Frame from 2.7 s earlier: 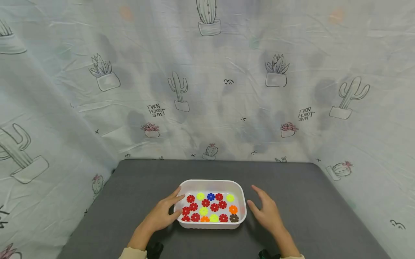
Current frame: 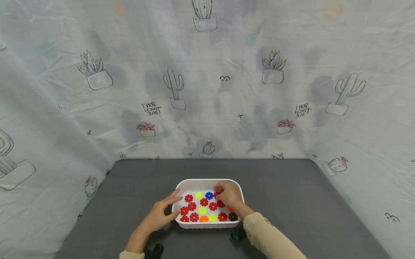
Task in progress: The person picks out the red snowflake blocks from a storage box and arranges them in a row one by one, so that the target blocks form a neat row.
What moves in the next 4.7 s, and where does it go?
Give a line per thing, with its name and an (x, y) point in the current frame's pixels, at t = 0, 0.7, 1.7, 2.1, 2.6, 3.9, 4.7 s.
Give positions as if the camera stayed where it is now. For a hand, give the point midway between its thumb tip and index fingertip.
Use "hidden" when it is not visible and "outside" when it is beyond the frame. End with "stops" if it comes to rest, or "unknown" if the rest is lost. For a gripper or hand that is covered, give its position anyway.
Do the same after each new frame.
red snowflake block: (217, 195) (216, 193) (217, 195) (217, 194) (218, 192) (233, 184) (254, 183)
right hand: (213, 196) (213, 193) (213, 197) (213, 198) (213, 196) (231, 185) (252, 185)

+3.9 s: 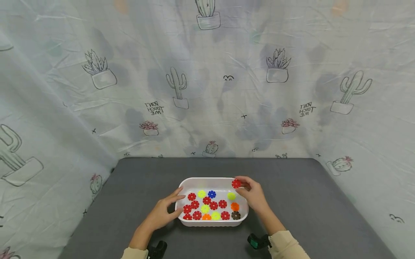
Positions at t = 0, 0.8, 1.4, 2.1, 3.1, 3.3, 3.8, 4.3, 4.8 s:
red snowflake block: (236, 183) (257, 183) (256, 185) stops
right hand: (234, 185) (255, 184) (256, 185) (254, 185) (247, 183) (242, 183) (222, 188) (217, 194) (216, 200)

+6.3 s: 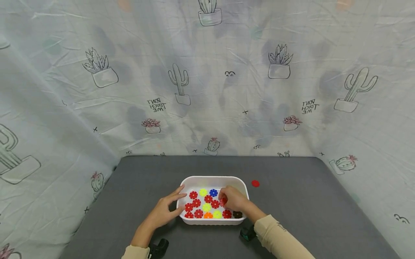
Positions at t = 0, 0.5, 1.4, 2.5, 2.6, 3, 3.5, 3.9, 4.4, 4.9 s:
red snowflake block: (224, 201) (223, 198) (221, 188) (252, 183) (255, 182) (265, 180) stops
right hand: (220, 207) (219, 204) (218, 189) (251, 184) (255, 183) (265, 180) (266, 182) (265, 183) (264, 183) (262, 181)

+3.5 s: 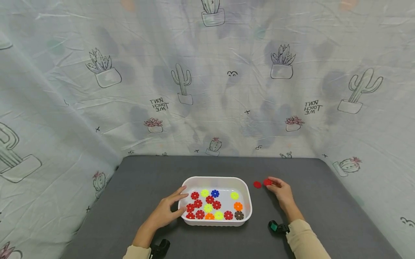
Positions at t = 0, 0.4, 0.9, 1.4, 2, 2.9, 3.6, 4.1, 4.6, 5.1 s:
right hand: (268, 183) (267, 184) (266, 184) (264, 181) (249, 181) (221, 199) (223, 213) (224, 216) stops

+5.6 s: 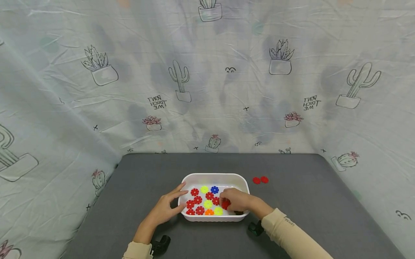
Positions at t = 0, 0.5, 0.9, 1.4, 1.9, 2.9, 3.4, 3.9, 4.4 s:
red snowflake block: (226, 204) (222, 203) (225, 194) (248, 179) (272, 175) (272, 178) stops
right hand: (222, 211) (219, 206) (221, 197) (245, 181) (270, 175) (272, 179) (266, 174) (244, 173) (223, 181)

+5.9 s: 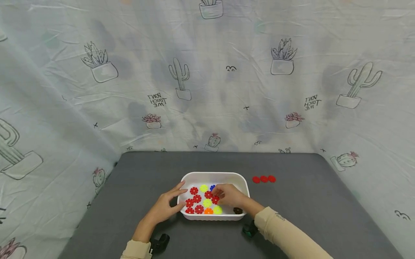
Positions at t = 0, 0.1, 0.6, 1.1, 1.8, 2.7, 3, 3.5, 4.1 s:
red snowflake block: (215, 200) (215, 200) (216, 200) (216, 198) (216, 188) (255, 175) (265, 175) (278, 176) (279, 177)
right hand: (213, 202) (212, 202) (213, 203) (213, 202) (213, 190) (253, 175) (265, 176) (278, 176) (279, 178)

